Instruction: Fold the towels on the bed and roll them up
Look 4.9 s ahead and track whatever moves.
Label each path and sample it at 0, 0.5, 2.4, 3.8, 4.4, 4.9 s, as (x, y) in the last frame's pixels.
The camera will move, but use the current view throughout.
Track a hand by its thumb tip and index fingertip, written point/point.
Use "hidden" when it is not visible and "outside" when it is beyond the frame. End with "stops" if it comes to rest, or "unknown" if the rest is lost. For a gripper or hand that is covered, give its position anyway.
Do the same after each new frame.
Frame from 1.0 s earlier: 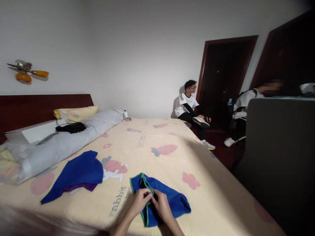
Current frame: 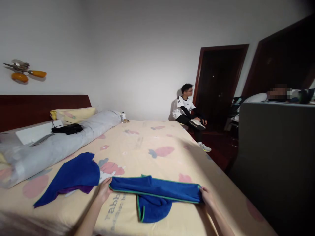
blue towel with green trim: (155, 195) (158, 198) (155, 178) (157, 197) stops
left hand: (115, 178)/(114, 177) (106, 183)/(103, 189) unknown
right hand: (197, 187)/(198, 189) (217, 192)/(216, 193) (188, 163)/(187, 159) unknown

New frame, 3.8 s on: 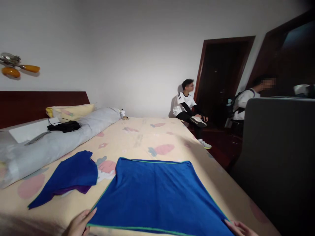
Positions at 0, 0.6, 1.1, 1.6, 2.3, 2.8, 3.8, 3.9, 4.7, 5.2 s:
blue towel with green trim: (157, 197) (156, 198) (156, 199) (156, 193) (156, 189) (156, 194) (155, 195) (155, 194) (155, 195) (156, 197)

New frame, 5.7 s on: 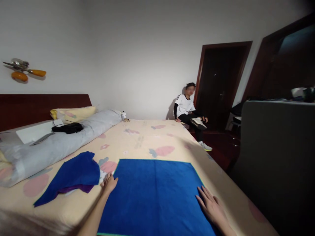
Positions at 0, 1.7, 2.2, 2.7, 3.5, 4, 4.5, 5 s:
blue towel with green trim: (156, 198) (156, 190) (157, 192) (157, 194) (151, 174) (153, 172) (154, 176) (153, 157)
left hand: (115, 177)/(113, 174) (159, 165)/(157, 161) unknown

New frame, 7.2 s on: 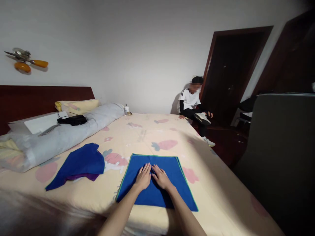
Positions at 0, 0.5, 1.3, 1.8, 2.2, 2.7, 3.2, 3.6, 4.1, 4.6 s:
left hand: (149, 174)/(151, 165) (134, 167)/(135, 161) (137, 168)/(139, 160) (137, 199)/(139, 185) (116, 204)/(126, 195) (116, 200)/(125, 194) (115, 201)/(122, 199) (118, 196)/(119, 197) (119, 191)/(122, 189) (151, 205)/(156, 191)
right hand: (153, 174)/(151, 167) (171, 166)/(173, 161) (171, 168)/(173, 161) (174, 196)/(175, 183) (193, 212)/(188, 204) (191, 208)/(188, 200) (195, 212)/(192, 207) (196, 198)/(194, 202) (193, 199)/(192, 200) (160, 206)/(156, 191)

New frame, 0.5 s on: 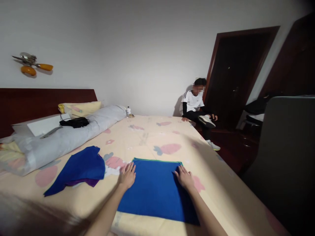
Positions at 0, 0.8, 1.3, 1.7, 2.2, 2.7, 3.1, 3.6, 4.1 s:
left hand: (135, 173)/(137, 166) (139, 174)/(141, 165) (138, 209)/(140, 193) (116, 213)/(126, 204) (115, 210)/(126, 203) (115, 211)/(122, 208) (118, 205)/(119, 206) (119, 199)/(123, 197) (153, 217)/(158, 201)
right hand: (174, 172)/(177, 167) (174, 175)/(177, 168) (178, 208)/(179, 192) (199, 227)/(194, 217) (198, 222)/(194, 213) (202, 227)/(199, 221) (203, 212)/(201, 215) (200, 211)/(198, 212) (163, 219)/(159, 202)

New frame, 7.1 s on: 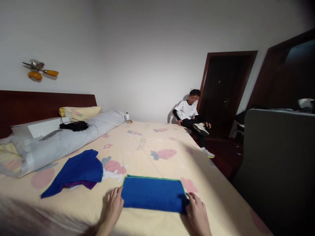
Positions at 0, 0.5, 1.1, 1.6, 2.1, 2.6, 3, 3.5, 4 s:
blue towel with green trim: (154, 194) (153, 193) (153, 190) (153, 187) (153, 187) (153, 194) (152, 191) (153, 191) (153, 188)
left hand: (119, 198)/(124, 187) (129, 211)/(135, 193) (119, 194)/(123, 190) (146, 198)/(150, 185) (123, 195)/(131, 183) (118, 191)/(122, 187) (140, 195)/(146, 182) (128, 198)/(133, 184) (122, 196)/(130, 184)
right hand: (187, 204)/(184, 194) (176, 212)/(172, 198) (186, 199)/(181, 194) (157, 197)/(153, 185) (183, 198)/(178, 187) (186, 192)/(182, 190) (164, 195)/(158, 182) (178, 199)/(175, 186) (185, 187)/(180, 184)

